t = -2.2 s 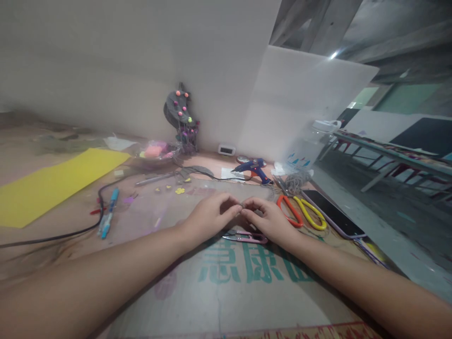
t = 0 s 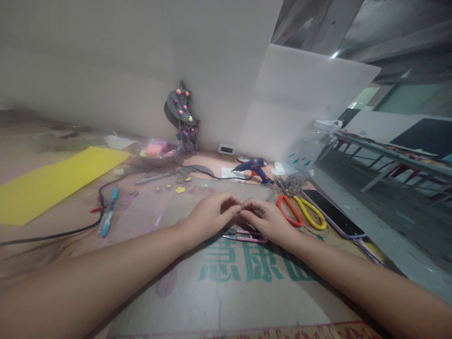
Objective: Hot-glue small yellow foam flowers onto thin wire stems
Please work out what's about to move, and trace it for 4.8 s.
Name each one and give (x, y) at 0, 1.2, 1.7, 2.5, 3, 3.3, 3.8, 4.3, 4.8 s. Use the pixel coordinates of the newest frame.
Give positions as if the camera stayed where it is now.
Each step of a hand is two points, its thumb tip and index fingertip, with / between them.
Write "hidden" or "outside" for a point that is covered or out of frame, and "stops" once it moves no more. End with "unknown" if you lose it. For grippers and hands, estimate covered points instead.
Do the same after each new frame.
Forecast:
left hand: (239, 207)/(239, 210) (240, 207)/(239, 209) (238, 206)/(237, 208) (236, 203)/(236, 205) (237, 204)/(237, 206) (237, 204)/(236, 207) (238, 206)/(237, 208) (240, 206)/(240, 207) (232, 197)/(232, 209)
right hand: (241, 212)/(240, 216) (242, 211)/(241, 214) (244, 205)/(241, 206) (243, 206)/(244, 208) (243, 205)/(245, 210) (243, 207)/(245, 212) stops

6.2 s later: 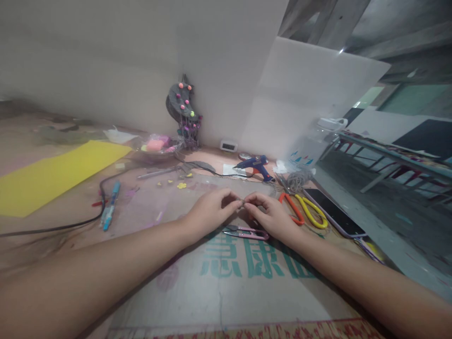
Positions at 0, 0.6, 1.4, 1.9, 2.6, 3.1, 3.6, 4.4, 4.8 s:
blue hot glue gun: (256, 164) (256, 164) (256, 164) (256, 164) (258, 161) (278, 179) (272, 198) (267, 200) (268, 199)
small twine-wrapped craft piece: (242, 202) (242, 199) (240, 199) (237, 193) (236, 191) stops
left hand: (241, 203)/(240, 205) (239, 201)/(238, 203) (236, 199)/(238, 200) (232, 194)/(235, 196) stops
right hand: (245, 205)/(244, 208) (247, 202)/(247, 205) (243, 208)/(242, 204) (272, 178)/(275, 173) (255, 171)/(258, 168) (265, 186)/(266, 188) (258, 205)/(261, 206) (258, 206)/(263, 208) (258, 206)/(266, 209)

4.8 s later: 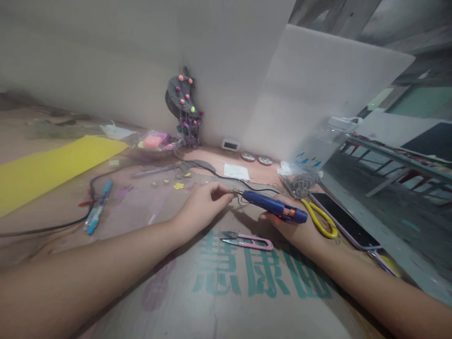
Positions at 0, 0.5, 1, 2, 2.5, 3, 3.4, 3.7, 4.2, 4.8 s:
blue hot glue gun: (273, 205) (273, 205) (274, 205) (276, 202) (269, 165) (263, 166) (258, 166) stops
small twine-wrapped craft piece: (234, 193) (235, 192) (236, 193) (232, 188) (233, 190) (235, 192) (236, 192) (238, 196) (240, 201) (242, 203)
left hand: (232, 195)/(232, 198) (232, 195)/(232, 198) (232, 195)/(231, 198) (229, 190)/(228, 192) (231, 192)/(230, 194) (232, 194)/(232, 196) (233, 194)/(233, 196) (234, 198)/(234, 201) (236, 204)/(236, 206) (238, 205)/(238, 209)
right hand: (261, 212)/(270, 215) (261, 212)/(270, 215) (262, 210)/(271, 215) (266, 207)/(270, 209) (265, 174)/(266, 169) unknown

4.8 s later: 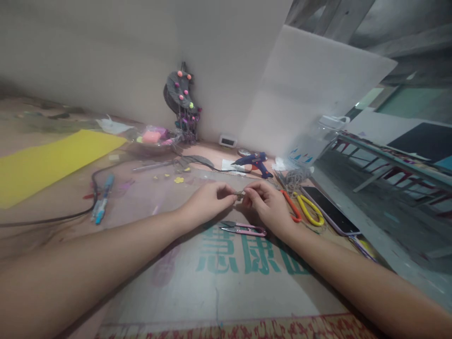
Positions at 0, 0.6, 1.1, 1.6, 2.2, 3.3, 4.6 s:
right hand: (246, 189)/(245, 196) (243, 190)/(243, 196) (242, 190)/(243, 196) (241, 191)/(242, 197) (241, 193)/(238, 188) (242, 190)/(244, 193) (238, 196)/(234, 200)

